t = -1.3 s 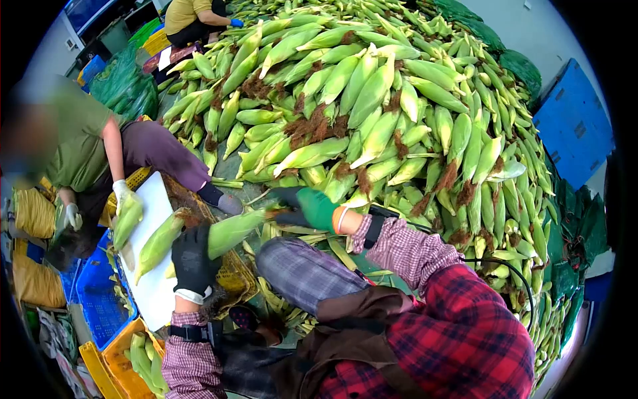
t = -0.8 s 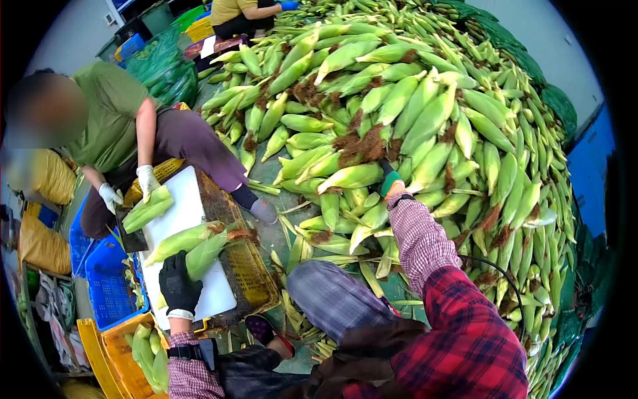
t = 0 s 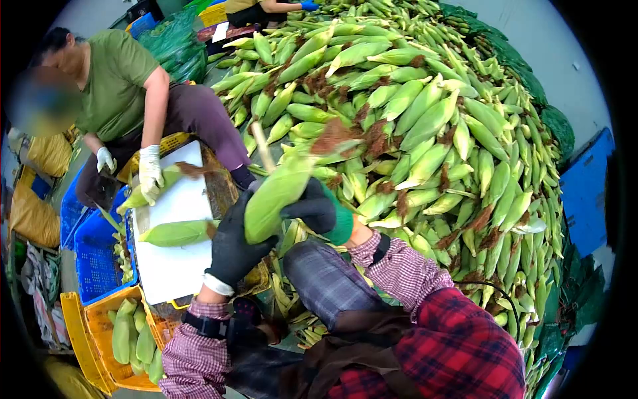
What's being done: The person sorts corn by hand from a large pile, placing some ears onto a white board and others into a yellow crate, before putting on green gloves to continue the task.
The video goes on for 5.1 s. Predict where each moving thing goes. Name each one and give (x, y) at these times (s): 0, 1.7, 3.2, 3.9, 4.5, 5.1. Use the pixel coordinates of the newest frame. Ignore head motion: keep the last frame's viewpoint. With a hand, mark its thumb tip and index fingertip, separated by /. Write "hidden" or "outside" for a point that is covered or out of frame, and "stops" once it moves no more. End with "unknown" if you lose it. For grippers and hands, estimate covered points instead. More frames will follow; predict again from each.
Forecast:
green ear of corn: (277, 198) (177, 219) stops
green ear of corn: hidden (317, 190) (198, 231) stops
green ear of corn: (427, 165) (427, 165) (413, 197) (271, 197) (282, 242) hidden
left hand: (274, 240)/(251, 192) (244, 237)/(239, 192) (188, 257)/(175, 226) (266, 238)/(257, 206) (281, 260)/(273, 221) (263, 237)/(261, 209)
right hand: (288, 209)/(277, 177) (354, 228)/(346, 215) (406, 202)/(397, 200) (278, 257)/(294, 216) (312, 183)/(308, 195) (556, 288)/(559, 286)

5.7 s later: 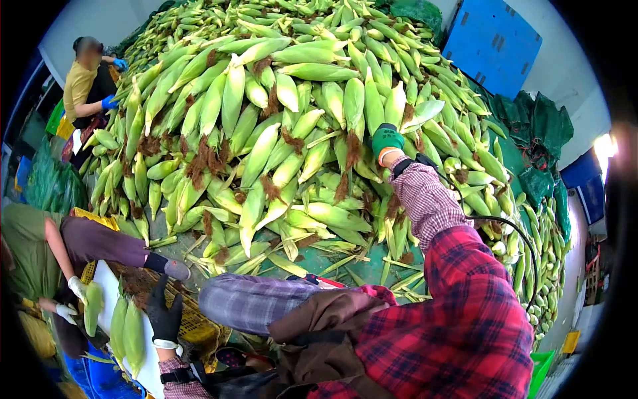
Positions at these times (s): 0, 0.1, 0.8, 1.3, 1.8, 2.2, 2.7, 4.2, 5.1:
green ear of corn: (375, 108) (375, 108) (247, 231) (151, 307) (137, 334) (90, 319) stops
green ear of corn: (354, 105) (354, 105) (354, 105) (354, 105) (341, 115) (250, 263) (274, 261) hidden hidden
left hand: (177, 299)/(164, 277) (174, 302)/(159, 279) (202, 281)/(192, 259) (154, 334)/(135, 309) (133, 355)/(114, 339) (206, 296)/(180, 264) (186, 305)/(167, 283) (179, 288)/(158, 263) (185, 294)/(180, 280)
right hand: (374, 138)/(381, 135) (377, 137)/(380, 137) (306, 285)/(293, 273) (337, 123)/(330, 125) (345, 150)/(346, 145) (270, 231)/(269, 225) (246, 225)/(245, 218) (310, 211)/(303, 213) (214, 307)/(203, 308)

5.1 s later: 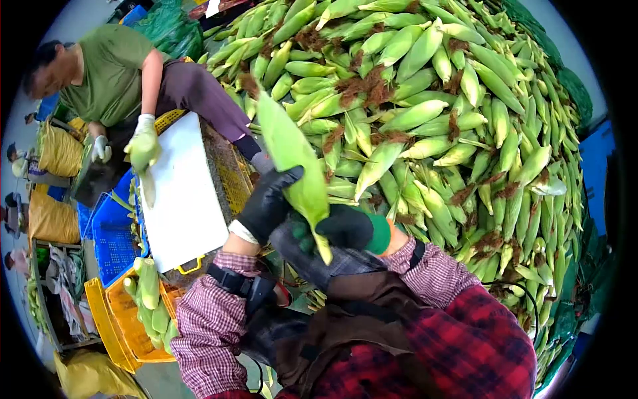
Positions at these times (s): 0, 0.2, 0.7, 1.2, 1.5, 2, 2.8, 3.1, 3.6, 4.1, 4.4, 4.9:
green ear of corn: (294, 165) (232, 148) (200, 143) (200, 143) (200, 143) (200, 143) (200, 143) hidden hidden hidden hidden hidden
green ear of corn: (377, 167) (377, 167) (370, 166) (249, 120) (191, 167) (190, 193) (237, 174) (237, 174) (237, 174) (237, 174) (237, 174) hidden
green ear of corn: hidden hidden (438, 207) (438, 207) (438, 207) (443, 214) (328, 194) (215, 174) (193, 184) (182, 172) stops
green ear of corn: hidden hidden hidden hidden hidden hidden (535, 220) (524, 206) (498, 209) (325, 196) (270, 175) (201, 188)
left hand: (294, 194)/(299, 176) (234, 182)/(220, 161) (219, 179)/(200, 154) (249, 163)/(238, 142) (185, 206)/(165, 181) (178, 225)/(167, 201) (280, 193)/(295, 158) (196, 204)/(190, 173) (175, 207)/(167, 190) (294, 205)/(312, 171) (238, 199)/(238, 163) (193, 220)/(180, 190)
right hand: (321, 225)/(302, 218) (353, 177)/(350, 171) (364, 162)/(358, 162) (324, 180)/(318, 161) (446, 227)/(453, 218) (436, 246)/(441, 234) (415, 207)/(408, 190) (506, 206)/(522, 207) (476, 223)/(467, 217) (338, 220)/(345, 186) (434, 157)/(441, 148) (501, 149)/(496, 146)

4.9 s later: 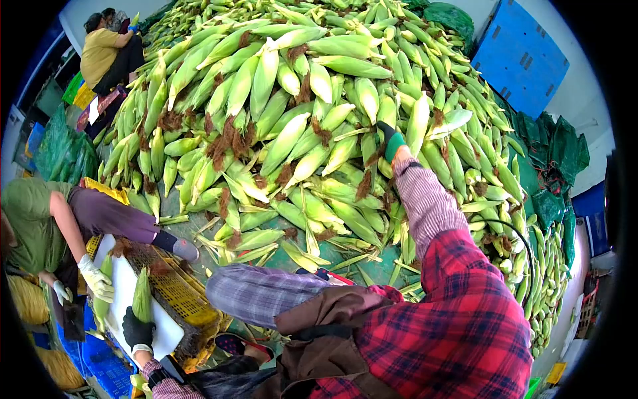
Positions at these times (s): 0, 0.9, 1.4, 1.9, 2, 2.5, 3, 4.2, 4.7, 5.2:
green ear of corn: (142, 297) (128, 297) (109, 282) (109, 282) (109, 282) (109, 282) (109, 282) hidden hidden hidden
green ear of corn: (387, 115) (239, 219) (171, 283) (139, 289) (143, 291) (142, 286) (147, 288) (219, 293) (219, 293) hidden
green ear of corn: (418, 124) (418, 124) (418, 124) (416, 122) (413, 119) (548, 201) hidden hidden hidden hidden
green ear of corn: hidden hidden hidden hidden hidden hidden (443, 228) (263, 203) (121, 277) (140, 290)
green ear of corn: hidden hidden hidden hidden hidden (401, 163) (401, 163) (401, 163) (397, 164) (400, 212)
left hand: (151, 327)/(128, 306) (125, 322)/(113, 307) (170, 291)/(155, 262) (146, 315)/(123, 295) (149, 315)/(128, 297) (145, 304)/(136, 293) (143, 285)/(129, 279) (245, 199)/(247, 191) (131, 305)/(112, 286) (141, 296)/(123, 277)
right hand: (378, 124)/(373, 123) (288, 240)/(285, 205) (207, 284)/(189, 251) (403, 141)/(415, 141) (398, 140)/(407, 138) (527, 227)/(535, 217) (443, 221)/(445, 216) (332, 253)/(324, 233) (405, 205)/(418, 195) (411, 267)/(408, 272)

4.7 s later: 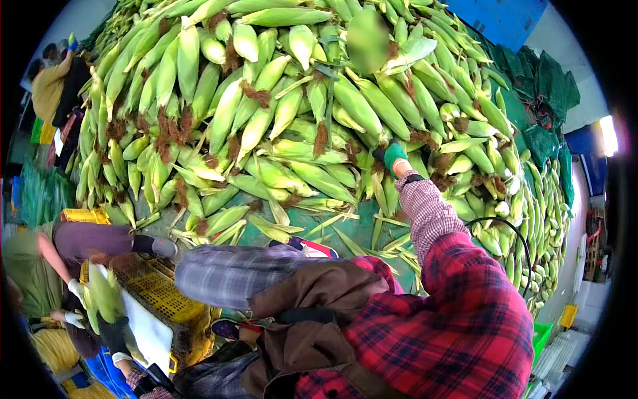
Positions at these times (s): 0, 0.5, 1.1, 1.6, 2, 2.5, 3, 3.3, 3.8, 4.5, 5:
green ear of corn: (108, 294) (124, 302) (125, 332) stops
green ear of corn: (359, 110) (360, 165) (319, 179) hidden hidden hidden hidden hidden hidden hidden hidden
green ear of corn: hidden (368, 164) (368, 164) (368, 164) (378, 161) (345, 170) (516, 235) hidden hidden hidden hidden
green ear of corn: hidden (389, 178) (389, 178) (389, 178) (389, 178) (389, 178) (389, 178) (389, 178) (374, 187) hidden hidden
green ear of corn: (324, 183) (324, 183) (324, 183) (324, 183) (324, 183) (324, 183) (324, 183) (324, 183) (324, 183) (324, 183) (292, 175)
left hand: (122, 318)/(103, 306) (127, 307)/(107, 295) (144, 286)/(127, 262) (144, 287)/(128, 267) (148, 290)/(133, 269) (157, 269)/(143, 247) (152, 270)/(139, 251) (160, 267)/(149, 247) (158, 273)/(143, 248) (142, 294)/(127, 274) (150, 293)/(134, 275)
right hand: (374, 153)/(389, 140) (380, 229)/(380, 233) (381, 229)/(371, 216) (509, 193)/(513, 189) (375, 167)/(377, 178) (342, 179)/(342, 177) (507, 241)/(515, 236) (474, 200)/(476, 198) (365, 208)/(370, 200) (460, 246)/(463, 236) (273, 189)/(285, 187)

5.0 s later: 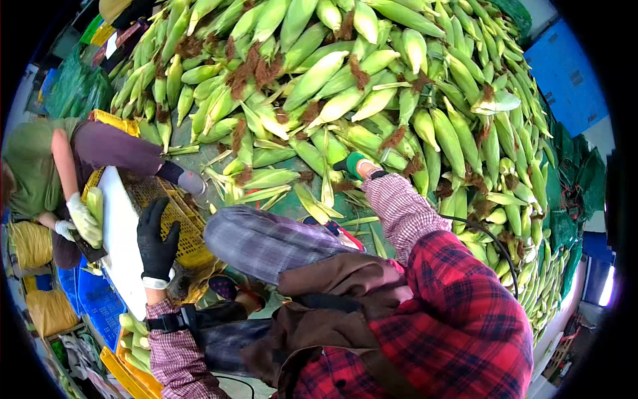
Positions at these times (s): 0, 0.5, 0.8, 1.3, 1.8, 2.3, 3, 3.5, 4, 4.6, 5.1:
green ear of corn: (354, 163) (297, 162) (143, 195) (111, 231) (89, 231) (89, 231) (89, 231) (89, 231) (89, 231) (89, 231) hidden
green ear of corn: hidden hidden (290, 164) (306, 150) hidden hidden hidden hidden hidden hidden hidden
green ear of corn: hidden hidden (368, 176) (368, 176) (368, 176) (368, 176) (346, 163) (180, 204) (116, 225) (94, 233) (94, 233)
green ear of corn: hidden hidden hidden hidden hidden hidden hidden (356, 180) (374, 173) (363, 178) (170, 208)
left hand: (174, 228)/(164, 202) (187, 211)/(182, 187) (142, 195)/(145, 184) (116, 248)/(89, 233) (139, 238)/(122, 215) (147, 241)/(131, 217) (163, 233)/(147, 203) (194, 218)/(195, 176) (120, 251)/(99, 232) (141, 225)/(121, 200) (181, 220)/(179, 182)
right hand: (333, 168)/(344, 170) (328, 203)/(337, 179) (210, 228)/(201, 194) (306, 166)/(315, 151) (442, 281)/(448, 266) (392, 166)/(401, 150) (371, 206)/(365, 201) (246, 229)/(235, 194) (391, 201)/(394, 200) (404, 196)/(396, 200) (245, 209)/(232, 204)

